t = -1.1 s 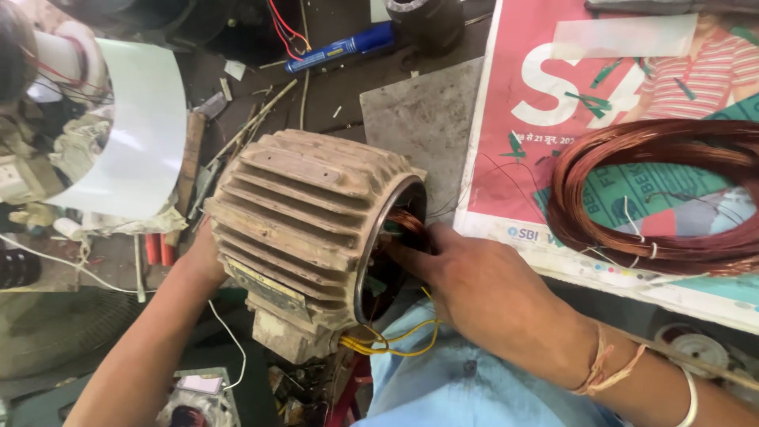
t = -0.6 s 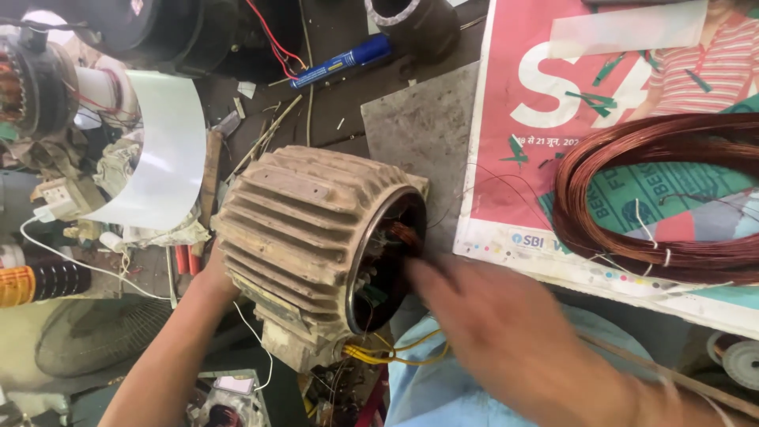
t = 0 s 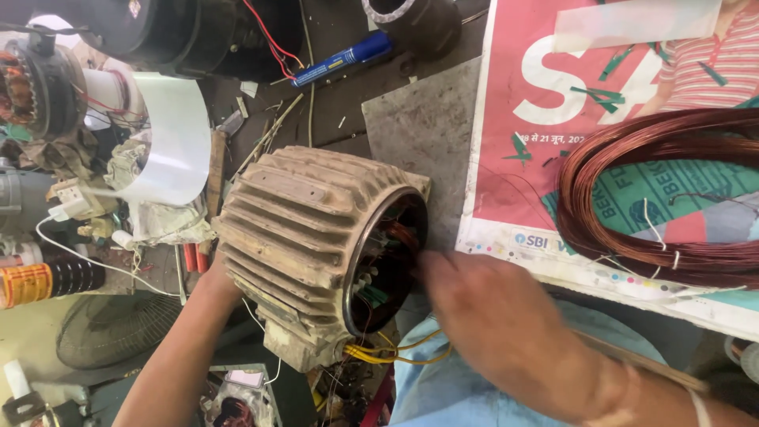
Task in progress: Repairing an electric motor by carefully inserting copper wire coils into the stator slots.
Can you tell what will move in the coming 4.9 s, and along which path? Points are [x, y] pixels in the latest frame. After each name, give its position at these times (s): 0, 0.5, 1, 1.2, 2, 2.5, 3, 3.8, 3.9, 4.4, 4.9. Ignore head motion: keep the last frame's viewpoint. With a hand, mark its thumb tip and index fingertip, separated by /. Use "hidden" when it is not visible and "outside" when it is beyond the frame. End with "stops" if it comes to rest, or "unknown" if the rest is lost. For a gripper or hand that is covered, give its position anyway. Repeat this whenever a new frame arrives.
thin wooden stick: [605, 346] [635, 361] outside outside [745, 58] stops
beige finned motor stator housing: [315, 249] [322, 247] [329, 237] [321, 239] [320, 243] [317, 239] [311, 237] [316, 234] [317, 233] [315, 236] [309, 238]
left hand: [285, 236]/[293, 209] [293, 241]/[294, 210] [291, 246]/[278, 202] [285, 255]/[275, 198] [274, 251]/[283, 219] [275, 246]/[283, 212] [276, 242]/[281, 205] [306, 264]/[307, 229] [305, 263]/[305, 227] [281, 236]/[279, 193] [279, 231]/[274, 186]
right hand: [448, 294]/[435, 265] [468, 304]/[470, 290] [753, 69]/outside [658, 92]/[708, 53] [415, 286]/[418, 270] [409, 276]/[408, 238] [408, 277]/[408, 258] [401, 277]/[396, 252] [390, 280]/[389, 253] [395, 259]/[398, 242] [398, 271]/[394, 253]

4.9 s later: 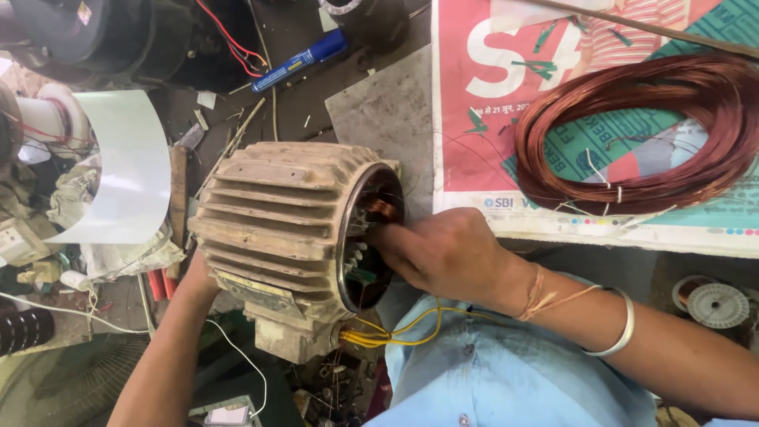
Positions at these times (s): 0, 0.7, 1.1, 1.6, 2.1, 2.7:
beige finned motor stator housing: [294, 242] [318, 244] [320, 244] [324, 241] [316, 244] [296, 249]
left hand: [260, 244]/[250, 200] [277, 255]/[278, 222] [280, 252]/[276, 202] [278, 236]/[269, 202] [264, 225]/[268, 200] [258, 251]/[239, 212]
right hand: [387, 254]/[381, 238] [395, 260]/[386, 252] [381, 252]/[378, 254] [380, 253]/[378, 254] [382, 256]/[389, 247] [385, 263]/[371, 244]

